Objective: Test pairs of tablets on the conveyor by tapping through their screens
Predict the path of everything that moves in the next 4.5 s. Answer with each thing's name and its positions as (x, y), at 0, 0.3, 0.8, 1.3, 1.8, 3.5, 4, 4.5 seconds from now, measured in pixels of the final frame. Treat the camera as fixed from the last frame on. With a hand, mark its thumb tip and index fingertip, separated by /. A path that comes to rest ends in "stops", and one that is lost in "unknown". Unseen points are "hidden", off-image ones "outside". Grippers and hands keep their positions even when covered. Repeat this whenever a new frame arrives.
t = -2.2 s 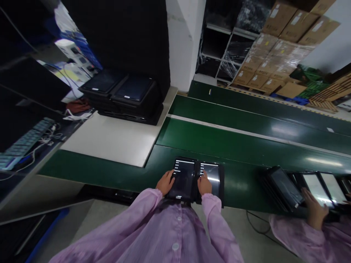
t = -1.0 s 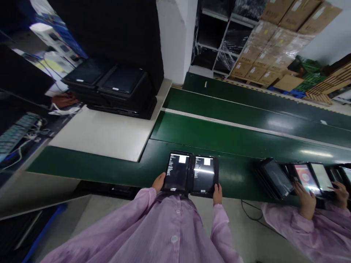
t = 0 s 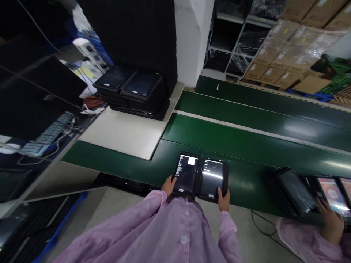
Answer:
black tray holding two tablets: (200, 177) (199, 176) (200, 176) (200, 176) (200, 176) (196, 176) (220, 181) (245, 185)
left hand: (175, 177)/(175, 175) (180, 177)/(175, 175) (181, 167)/(182, 160) (178, 172)/(177, 164) (178, 173)/(178, 165) unknown
right hand: (219, 187)/(224, 187) (220, 187)/(224, 188) (207, 178)/(212, 172) (205, 174)/(208, 167) (205, 179)/(209, 172) (227, 188)/(220, 188) unknown

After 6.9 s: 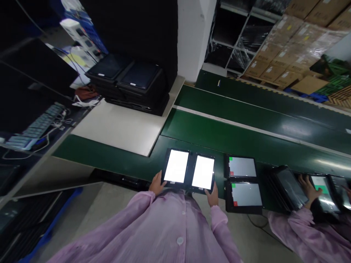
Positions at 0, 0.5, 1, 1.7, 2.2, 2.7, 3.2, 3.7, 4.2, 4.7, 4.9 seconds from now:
left hand: (165, 181)/(161, 170) (167, 175)/(163, 168) (169, 169)/(163, 167) (179, 179)/(177, 183) (181, 182)/(179, 186) (179, 178)/(178, 182) (179, 177)/(178, 181) (196, 178)/(195, 178) (205, 177)/(202, 178) stops
right hand: (206, 189)/(214, 182) (206, 184)/(215, 183) (206, 181)/(213, 182) (197, 182)/(196, 186) (201, 184)/(200, 187) (203, 184)/(201, 187) (204, 184)/(203, 186) (207, 184)/(206, 187) (209, 181)/(207, 183) (208, 178)/(207, 180) (208, 178)/(207, 180)

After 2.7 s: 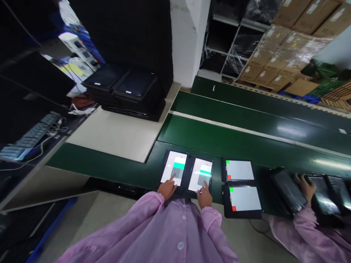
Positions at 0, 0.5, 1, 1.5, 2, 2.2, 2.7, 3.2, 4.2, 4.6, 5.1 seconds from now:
left hand: (176, 184)/(174, 188) (176, 183)/(174, 187) (193, 183)/(192, 183) (202, 182)/(199, 183) (200, 183)/(200, 183) (200, 183)/(199, 183) (191, 184)/(190, 186) (182, 180)/(181, 183) (178, 174)/(177, 177) (177, 175)/(177, 177) (166, 178)/(166, 181)
right hand: (200, 189)/(199, 192) (202, 189)/(200, 192) (205, 189)/(203, 192) (207, 186)/(205, 188) (206, 183)/(204, 185) (206, 183)/(204, 185) (197, 187)/(195, 188) (202, 183)/(201, 185) (185, 180)/(184, 181) (182, 176)/(181, 178) (181, 178)/(180, 181)

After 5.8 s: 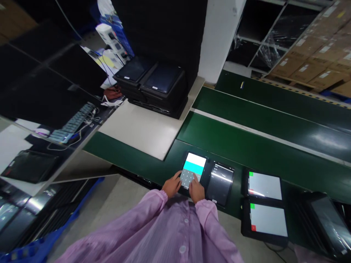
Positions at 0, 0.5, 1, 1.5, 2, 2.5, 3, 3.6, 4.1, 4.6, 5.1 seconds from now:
left hand: (181, 181)/(180, 184) (184, 181)/(183, 183) (179, 182)/(178, 185) (179, 178)/(178, 181) (179, 179)/(179, 181) (179, 180)/(179, 183) (179, 182)/(178, 185) (184, 181)/(183, 183) (179, 182)/(178, 184) (180, 178)/(180, 178) (184, 169)/(186, 161)
right hand: (191, 183)/(190, 184) (196, 179)/(195, 181) (195, 179)/(195, 181) (212, 183)/(211, 184) (196, 187)/(195, 187) (197, 186)/(195, 187) (197, 186)/(195, 187) (196, 182)/(195, 184) (195, 179)/(195, 180) (212, 181)/(211, 182) (227, 194)/(227, 191)

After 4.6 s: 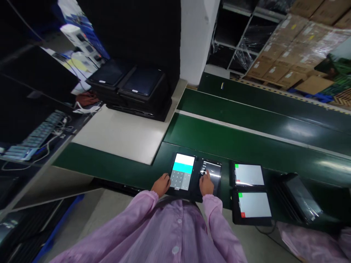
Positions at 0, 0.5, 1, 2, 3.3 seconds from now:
left hand: (170, 180)/(170, 180) (173, 170)/(175, 162) (174, 169)/(175, 161) (170, 181)/(170, 172) (176, 166)/(177, 158)
right hand: (202, 177)/(201, 179) (217, 187)/(217, 185) (217, 190)/(219, 186) (208, 190)/(214, 185) (205, 180)/(208, 172)

